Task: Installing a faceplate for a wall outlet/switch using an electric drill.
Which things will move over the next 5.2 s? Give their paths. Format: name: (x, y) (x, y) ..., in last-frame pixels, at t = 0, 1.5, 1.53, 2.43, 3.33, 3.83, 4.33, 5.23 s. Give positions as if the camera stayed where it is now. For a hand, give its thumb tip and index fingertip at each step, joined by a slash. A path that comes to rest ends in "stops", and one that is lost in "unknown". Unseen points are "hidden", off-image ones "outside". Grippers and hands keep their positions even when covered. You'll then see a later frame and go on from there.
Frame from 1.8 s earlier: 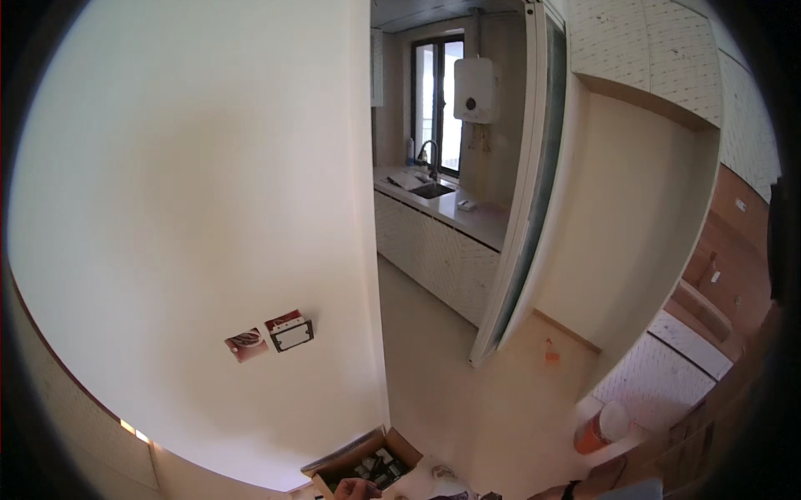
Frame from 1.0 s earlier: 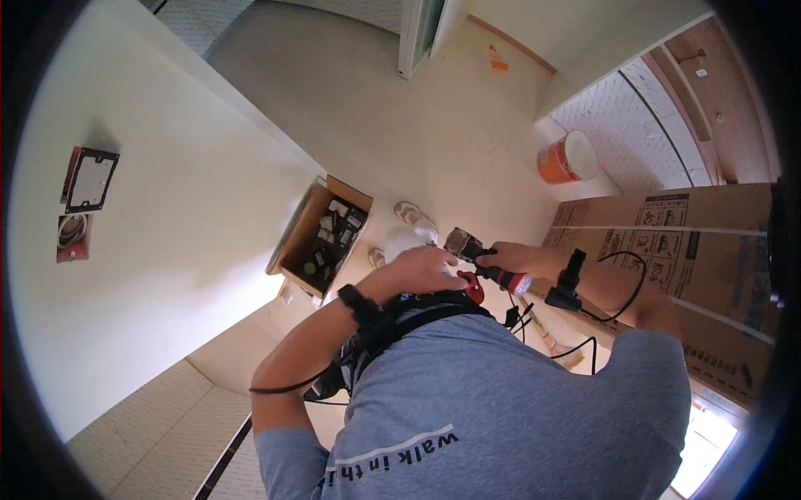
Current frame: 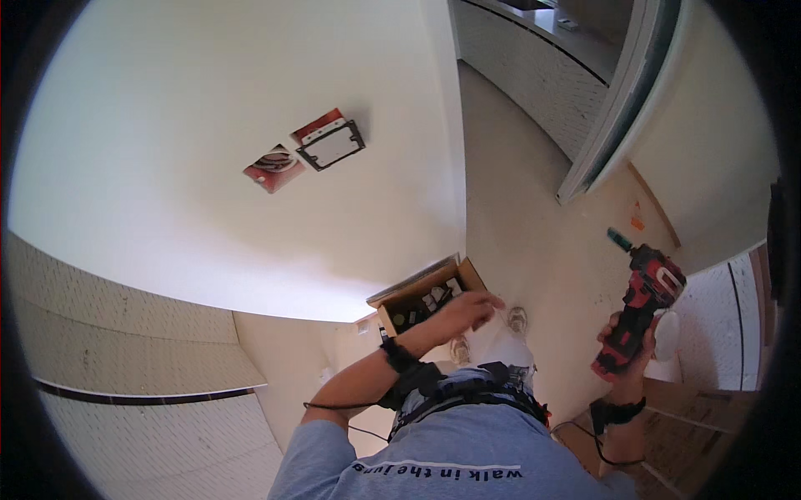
red and black cordless drill: (648, 287) (522, 306) (519, 304) (424, 275) (402, 298) (398, 294) (407, 284) (449, 265)
small metal screw: hidden (360, 218) (358, 214) (347, 143) (339, 143) (340, 144) (352, 145) (350, 140)
left hand: (491, 310)/(499, 313) (347, 213)/(362, 207) (347, 212)/(361, 207) (342, 149)/(359, 146) (328, 146)/(345, 142) (328, 146)/(344, 144) (346, 159)/(359, 165) (344, 163)/(336, 133)
right hand: (640, 321)/(623, 309) (495, 335)/(483, 307) (493, 334)/(482, 307) (410, 294)/(435, 231) (403, 315)/(424, 238) (397, 310)/(422, 238) (393, 302)/(422, 235) (419, 293)/(439, 233)

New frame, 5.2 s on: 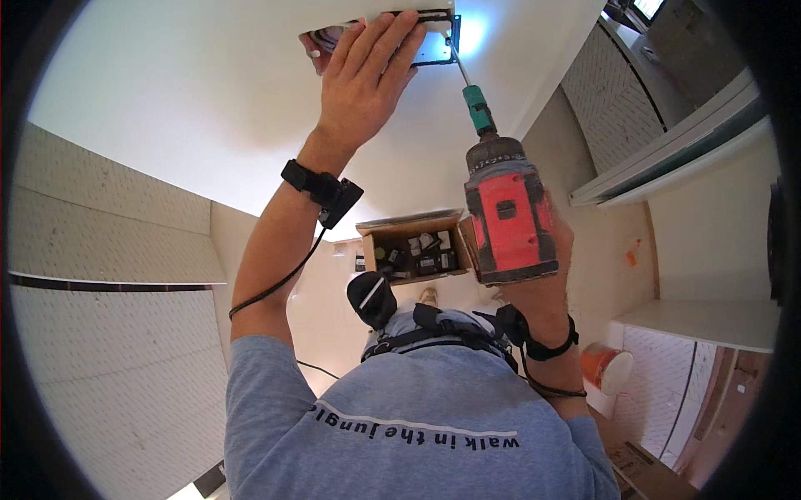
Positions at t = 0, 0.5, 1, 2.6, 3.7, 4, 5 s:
red and black cordless drill: (507, 215) (495, 231) (498, 217) (502, 215) (492, 202) (524, 230) (500, 260)
left hand: (413, 68)/(426, 31) (412, 78)/(422, 44) (415, 65)/(421, 28) (410, 67)/(418, 26) (407, 63)/(416, 26) (406, 74)/(414, 35) (409, 283)/(410, 276)
right hand: (464, 233)/(506, 177) (477, 234)/(499, 195) (473, 226)/(508, 180) (453, 245)/(502, 169) (460, 231)/(513, 154) (494, 245)/(519, 196) (496, 273)/(502, 271)

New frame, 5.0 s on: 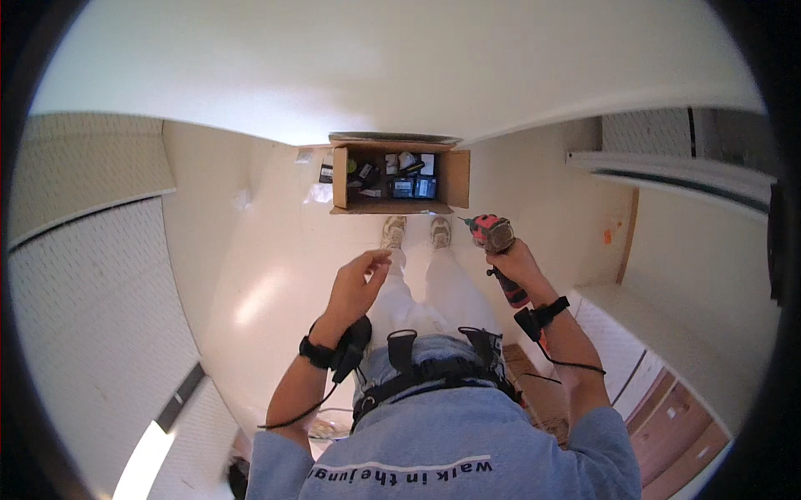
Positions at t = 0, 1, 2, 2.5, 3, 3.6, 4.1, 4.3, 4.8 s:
red and black cordless drill: (496, 240) (436, 183) (453, 161) (443, 168) (442, 170) (481, 193) (532, 281) (587, 292) (579, 331)
small metal screw: hidden hidden hidden hidden hidden (404, 203) (390, 244) (397, 226) (443, 106)
left hand: (385, 267)/(387, 254) (419, 338)/(419, 334) (424, 326)/(426, 322) (418, 335)/(420, 330) (416, 332)/(419, 328) (380, 301)/(382, 292) (377, 237)/(393, 223) (340, 228)/(352, 215) (420, 117)/(445, 84)
right hand: (488, 257)/(494, 252) (432, 192)/(437, 186) (445, 166)/(447, 162) (435, 174)/(437, 171) (433, 179)/(438, 178) (481, 214)/(471, 196) (523, 316)/(515, 274) (559, 326)/(565, 274) (560, 345)/(547, 297)

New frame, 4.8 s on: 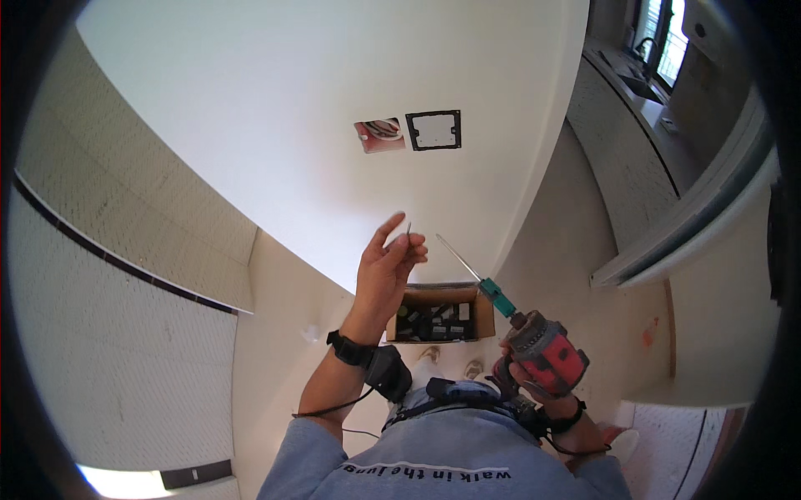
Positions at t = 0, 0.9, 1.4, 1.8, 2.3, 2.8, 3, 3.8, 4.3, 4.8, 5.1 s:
red and black cordless drill: (544, 356) (480, 340) (446, 306) (431, 293) (412, 291) (415, 292) (414, 292) (432, 289) (435, 276) stops
small metal screw: (409, 230) (414, 179) (426, 151) (423, 142) (424, 141) (425, 142) (425, 142) (426, 143) (417, 140) stops
left hand: (398, 234)/(411, 222) (410, 179)/(423, 182) (418, 150)/(433, 154) (415, 144)/(429, 153) (418, 144)/(430, 153) (421, 142)/(432, 154) (420, 143)/(430, 153) (419, 144)/(431, 155) (415, 162)/(405, 127) (418, 159)/(416, 122) (417, 158)/(419, 122)
right hand: (525, 366)/(511, 338) (444, 343)/(453, 331) (417, 308)/(452, 270) (402, 300)/(448, 257) (398, 294)/(439, 254) (398, 295)/(439, 258) (399, 294)/(440, 256) (412, 290)/(446, 254) (415, 282)/(448, 244) (408, 281)/(444, 239) (410, 280)/(447, 237)

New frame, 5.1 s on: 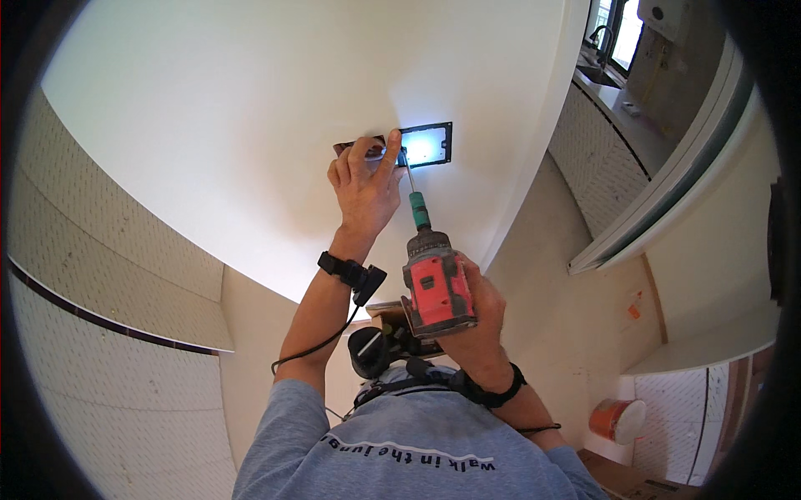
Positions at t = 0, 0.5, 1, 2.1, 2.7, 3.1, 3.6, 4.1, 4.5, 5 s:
red and black cordless drill: (438, 287) (431, 284) (435, 284) (478, 306) (489, 287) (479, 277) (431, 237) (420, 230) (421, 228) (411, 231)
black square mounting frame: (424, 145) (425, 145) (423, 146) (387, 125) (387, 125) (387, 125) (401, 123) stops
left hand: (398, 173)/(402, 135) (399, 173)/(401, 135) (398, 176)/(398, 137) (370, 227)/(367, 216) (367, 164)/(359, 139) (377, 153)/(370, 123) (393, 149)/(380, 111) (389, 151)/(382, 114) stops
right hand: (414, 301)/(448, 252) (411, 297)/(443, 249) (420, 293)/(449, 250) (458, 323)/(468, 302) (461, 305)/(474, 287) (454, 296)/(462, 275) (408, 254)/(432, 213) (402, 247)/(429, 202) stops

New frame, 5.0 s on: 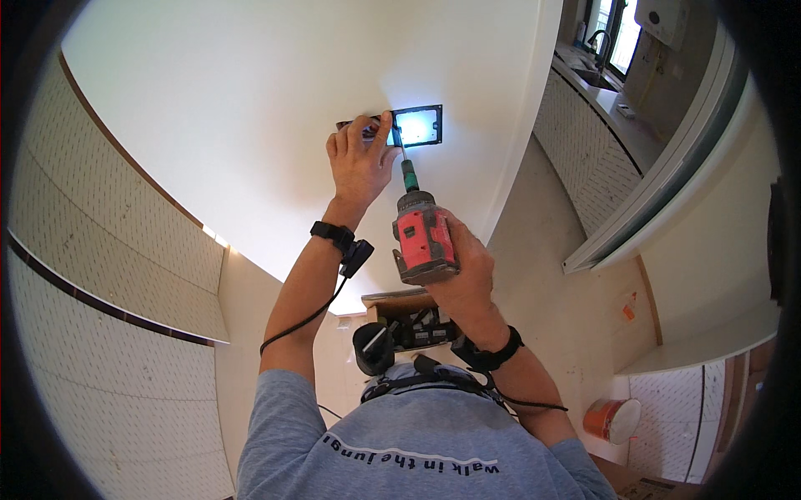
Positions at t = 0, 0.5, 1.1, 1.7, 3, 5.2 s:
red and black cordless drill: (423, 240) (421, 237) (457, 267) (548, 373) hidden hidden
white square faceplate: hidden hidden hidden hidden (366, 323) (406, 151)
left hand: (393, 151)/(390, 117) (394, 151)/(392, 116) (393, 144)/(363, 121) (371, 228)/(363, 212) (354, 328)/(355, 327) (391, 172)/(404, 150)
right hand: (410, 256)/(438, 209) (407, 256)/(434, 210) (435, 286)/(458, 245) (539, 383)/(542, 380) (528, 403)/(532, 401) (424, 165)/(431, 171)

